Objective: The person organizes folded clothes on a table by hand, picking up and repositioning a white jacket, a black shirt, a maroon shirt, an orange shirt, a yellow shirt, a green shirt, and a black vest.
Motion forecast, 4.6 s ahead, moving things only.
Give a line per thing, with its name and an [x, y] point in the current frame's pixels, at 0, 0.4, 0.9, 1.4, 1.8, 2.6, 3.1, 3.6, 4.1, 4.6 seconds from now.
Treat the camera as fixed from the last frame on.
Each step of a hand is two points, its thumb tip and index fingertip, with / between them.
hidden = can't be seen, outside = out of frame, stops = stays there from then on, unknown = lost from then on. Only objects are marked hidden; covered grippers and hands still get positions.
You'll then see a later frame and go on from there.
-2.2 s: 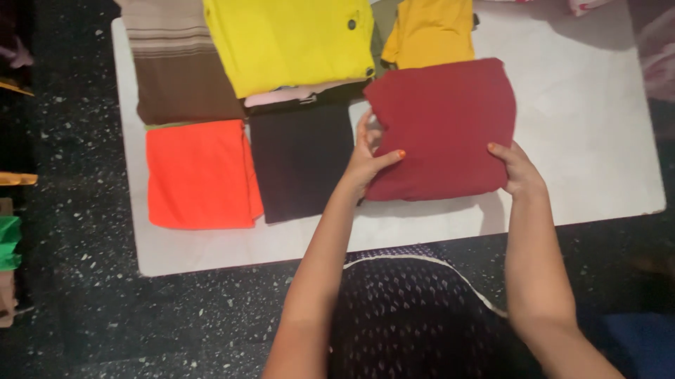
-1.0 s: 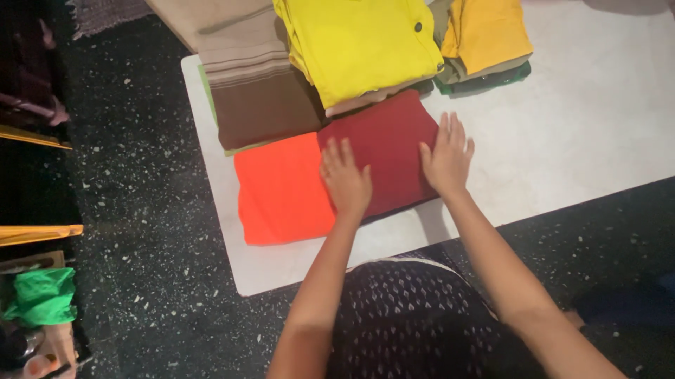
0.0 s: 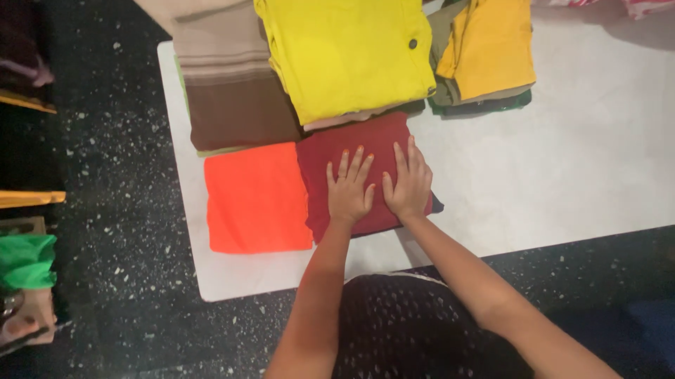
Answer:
orange folded shirt: [257, 199] [257, 199] [257, 199] [271, 185] [263, 192] [277, 175] [379, 159] stops
left hand: [373, 185]/[369, 155] [373, 180]/[369, 151] [315, 201]/[297, 177] [267, 198]/[227, 173] [254, 204]/[220, 186] [247, 190]/[242, 170] [349, 162]/[329, 148] [382, 157]/[378, 132] [388, 155]/[381, 129] [364, 156]/[344, 130]
right hand: [384, 174]/[397, 143] [383, 171]/[397, 141] [322, 193]/[326, 165] [288, 203]/[315, 167] [284, 195]/[315, 162] [308, 179]/[317, 146] [413, 144]/[422, 128] [382, 155]/[392, 122] [388, 153]/[394, 124] [413, 144]/[435, 122]

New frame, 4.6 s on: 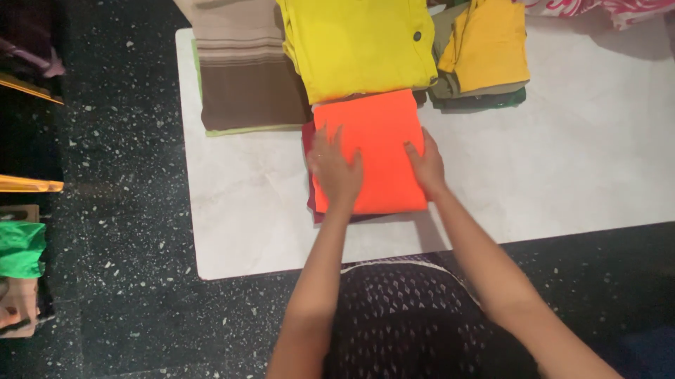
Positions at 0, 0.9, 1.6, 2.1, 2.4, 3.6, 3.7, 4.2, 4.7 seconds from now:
maroon folded shirt: [308, 142] [240, 170] [198, 148] [291, 176] stops
black folded shirt: hidden [386, 218] [261, 227] [298, 223] stops
orange folded shirt: [369, 154] [309, 183] [257, 166] [240, 182] stops
small mustard-yellow shirt: [486, 45] [486, 45] [486, 45] [486, 45] [486, 45] [486, 45] [482, 45] [473, 37] [476, 52]
olive green folded shirt: [446, 84] [446, 84] [446, 84] [446, 84] [446, 84] [446, 84] [438, 31] [428, 28] [432, 39]
black vest with silver buttons: [477, 101] [477, 101] [477, 101] [477, 101] [477, 101] [477, 101] outside outside outside
dark green buttoned garment: [510, 98] [510, 98] [510, 98] [510, 98] [510, 98] hidden hidden outside [452, 6]
left hand: [359, 152]/[340, 126] [260, 186]/[258, 181] [207, 155]/[187, 146] [257, 167]/[254, 139] [258, 164]/[252, 136] [459, 108]/[449, 84] [461, 99]/[443, 73] [463, 73]/[428, 53] [461, 89]/[435, 71]
right hand: [406, 143]/[429, 123] [338, 186]/[347, 162] [286, 166]/[315, 133] [260, 166]/[261, 141] [258, 165]/[261, 140] [478, 93]/[492, 74] [480, 82]/[499, 62] [476, 60]/[510, 32] [476, 74]/[516, 45]

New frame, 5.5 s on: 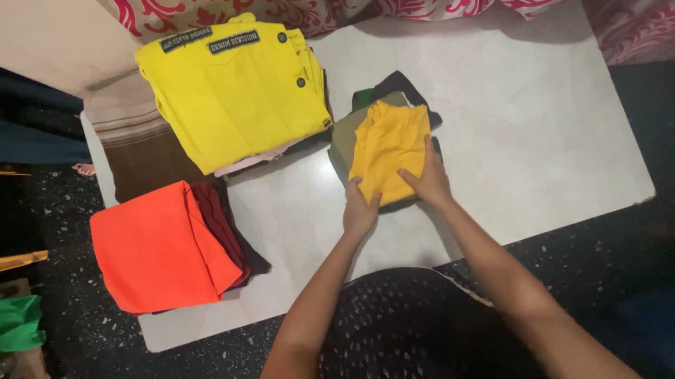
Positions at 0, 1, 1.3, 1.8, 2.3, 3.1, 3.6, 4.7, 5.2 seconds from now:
small mustard-yellow shirt: [390, 151] [379, 151] [379, 170] [336, 210] [280, 220] [283, 203] stops
olive green folded shirt: [346, 139] [374, 144] [374, 144] [374, 144] [374, 144] [374, 144] [374, 144] [368, 138] [367, 168]
left hand: [379, 194]/[358, 177] [353, 167]/[357, 163] [364, 187]/[360, 161] [321, 220]/[307, 194] [275, 222]/[248, 200] [291, 215]/[283, 188] [289, 225]/[284, 199] [331, 175]/[332, 177] [355, 187]/[352, 177]
right hand: [398, 174]/[429, 135] [383, 185]/[375, 172] [399, 165]/[423, 135] [342, 190]/[337, 178] [288, 216]/[286, 188] [288, 227]/[288, 194] [298, 229]/[290, 201] [374, 181]/[378, 156] [399, 168]/[412, 145]

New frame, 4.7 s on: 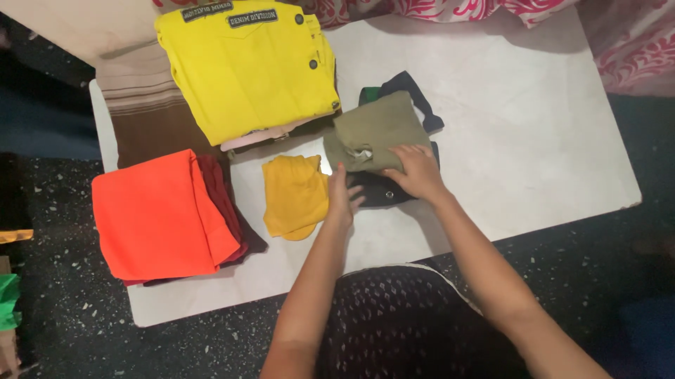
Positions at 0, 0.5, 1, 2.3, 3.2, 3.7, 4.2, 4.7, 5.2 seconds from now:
olive green folded shirt: [380, 133] [376, 163] [313, 177] [301, 188] [280, 192] stops
black vest with silver buttons: [406, 91] [406, 91] [406, 91] [406, 91] [406, 91] [406, 91] [398, 131] [388, 150] [370, 171]
left hand: [341, 165]/[341, 169] [364, 179]/[361, 170] [296, 204]/[282, 182] [274, 208]/[247, 182] [297, 204]/[288, 178] [342, 192]/[341, 173] [378, 180]/[354, 171] [374, 172]/[362, 153] [341, 208]/[345, 174]
right hand: [384, 173]/[390, 149] [410, 162]/[423, 141] [340, 179]/[344, 153] [322, 196]/[336, 162] [300, 214]/[296, 183] [375, 182]/[386, 152] [396, 204]/[395, 163] [397, 181]/[400, 156] [398, 149]/[426, 122]

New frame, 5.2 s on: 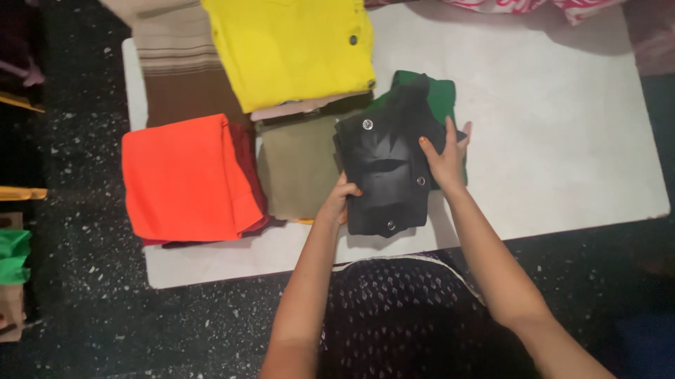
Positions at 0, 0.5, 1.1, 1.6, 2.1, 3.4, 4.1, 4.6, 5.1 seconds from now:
black vest with silver buttons: [388, 160] [335, 180] [318, 170] [303, 175] [311, 191] stops
dark green buttoned garment: [439, 100] [439, 100] [439, 100] [439, 100] [439, 100] [439, 100] [404, 136] [415, 141] [415, 156]
left hand: [358, 193]/[364, 159] [306, 197]/[316, 175] [287, 183]/[266, 160] [286, 179]/[259, 151] [300, 177]/[300, 149] [308, 187]/[307, 161] [400, 174]/[375, 140] [393, 163]/[363, 143] [457, 175]/[437, 144]
right hand: [420, 140]/[451, 116] [359, 159]/[355, 130] [332, 138]/[337, 124] [312, 159]/[322, 121] [305, 175]/[304, 143] [310, 187]/[311, 156] [427, 174]/[435, 158] [407, 181]/[428, 147] [454, 145]/[435, 147]

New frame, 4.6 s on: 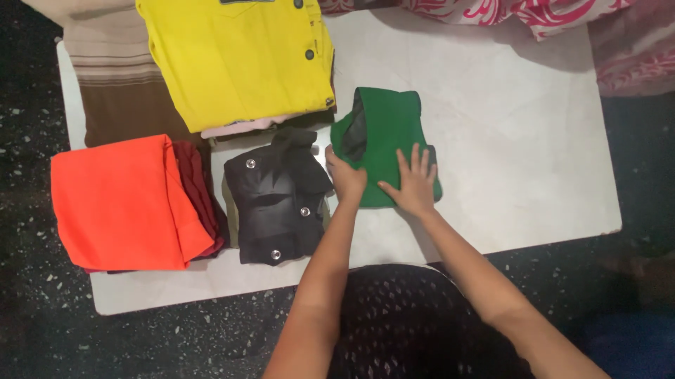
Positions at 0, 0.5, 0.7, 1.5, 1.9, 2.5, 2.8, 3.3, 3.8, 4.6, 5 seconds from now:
dark green buttoned garment: [384, 145] [384, 161] [387, 160] [402, 149] [397, 147] [385, 152] [377, 144] [385, 167] [381, 166] [389, 151] [394, 148]
left hand: [364, 167]/[334, 146] [426, 181]/[407, 148] [401, 197]/[396, 175] [378, 183]/[348, 162] [364, 177]/[350, 171] [364, 170]/[336, 158] [372, 172]/[343, 155] [369, 182]/[340, 160] [374, 191]/[348, 165] [377, 181]/[334, 171] [361, 191]/[342, 176]
right hand: [380, 185]/[400, 150] [426, 148]/[407, 150] [445, 155]/[442, 152] [441, 147]/[436, 138] [433, 131]/[442, 118] [373, 203]/[368, 162] [388, 166]/[386, 149] [425, 158]/[439, 148] [384, 193]/[394, 161] [399, 176]/[381, 176] [427, 159]/[467, 142]

